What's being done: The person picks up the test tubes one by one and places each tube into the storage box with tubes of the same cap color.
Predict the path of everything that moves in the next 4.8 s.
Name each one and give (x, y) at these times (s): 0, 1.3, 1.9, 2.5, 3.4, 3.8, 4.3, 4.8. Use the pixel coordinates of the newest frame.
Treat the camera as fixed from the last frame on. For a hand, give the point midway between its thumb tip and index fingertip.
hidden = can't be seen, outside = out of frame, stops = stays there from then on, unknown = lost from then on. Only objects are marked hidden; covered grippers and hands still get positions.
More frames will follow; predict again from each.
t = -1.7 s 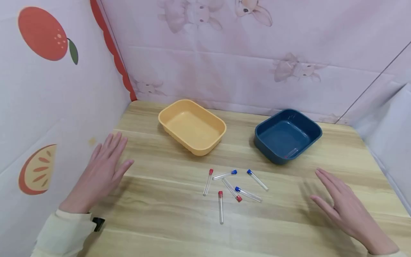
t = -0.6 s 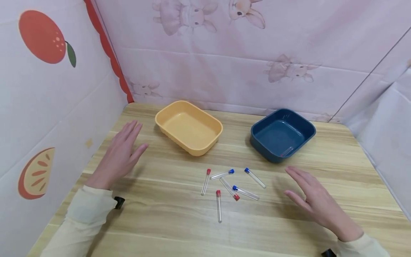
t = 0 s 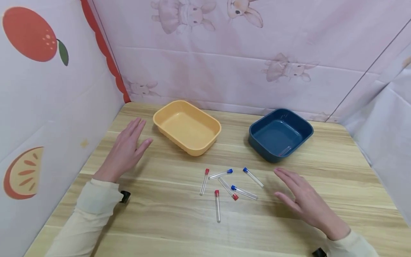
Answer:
left hand: (146, 130) (152, 123) (155, 116) (155, 114) (155, 116) stops
right hand: (271, 181) (255, 183) (252, 182) (250, 179) (251, 179) (253, 178) (254, 174) (253, 172)

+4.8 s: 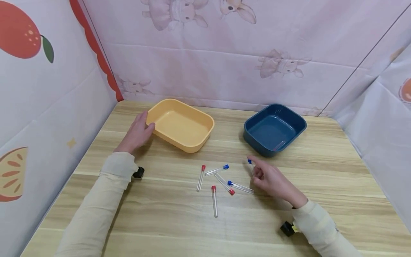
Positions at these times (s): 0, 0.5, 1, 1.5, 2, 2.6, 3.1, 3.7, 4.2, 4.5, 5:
blue-capped test tube: (252, 171) (250, 170) (249, 170) (245, 170) (247, 169) (246, 172) (248, 169) (244, 159) (241, 145) (235, 139) (228, 129)
left hand: (147, 116) (147, 116) (147, 116) (148, 117) (147, 117) (149, 124) (148, 127) (150, 129) (151, 124) stops
right hand: (247, 168) (245, 167) (244, 167) (241, 170) (241, 169) (242, 172) (244, 170) (241, 160) (237, 148) (231, 142) (223, 131)

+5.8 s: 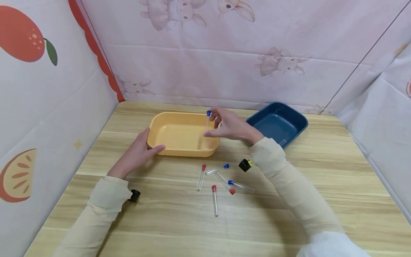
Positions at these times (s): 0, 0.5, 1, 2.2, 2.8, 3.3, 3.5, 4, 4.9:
blue-capped test tube: (207, 123) (187, 126) (181, 131) (175, 138) stops
right hand: (203, 125) (185, 126) (178, 134) (177, 133) (194, 122) (210, 124) (216, 128) (231, 139) (245, 168)

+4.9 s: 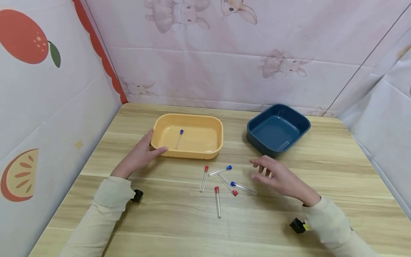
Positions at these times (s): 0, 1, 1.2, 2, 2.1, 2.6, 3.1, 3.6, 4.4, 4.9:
blue-capped test tube: (243, 188) (243, 188) (243, 188) (245, 183) (245, 183) (244, 182) (242, 183) (239, 183) (240, 183) (242, 178)
right hand: (248, 169) (242, 187) (242, 187) (241, 184) (241, 184) (240, 182) (238, 182) (235, 183) (236, 183) (237, 178)

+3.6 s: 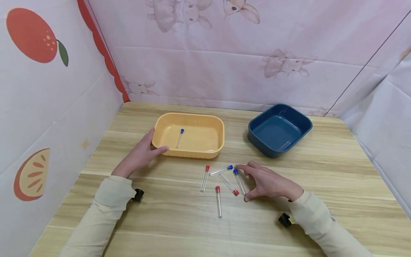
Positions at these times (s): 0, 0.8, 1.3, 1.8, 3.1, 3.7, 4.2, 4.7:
blue-capped test tube: (240, 183) (241, 183) (243, 178) (245, 167) (227, 134) (210, 127) (200, 126) (192, 130)
right hand: (236, 183) (237, 183) (238, 178) (240, 168) (223, 135) (206, 129) (195, 128) (189, 132)

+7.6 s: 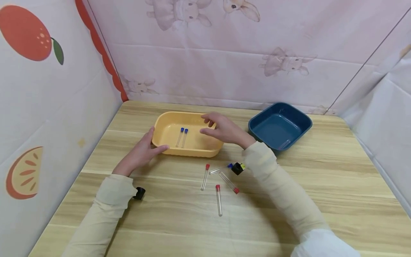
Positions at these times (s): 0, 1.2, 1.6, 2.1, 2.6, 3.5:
right hand: (198, 125) (228, 133) (234, 139) (238, 146) (236, 154) (225, 164)

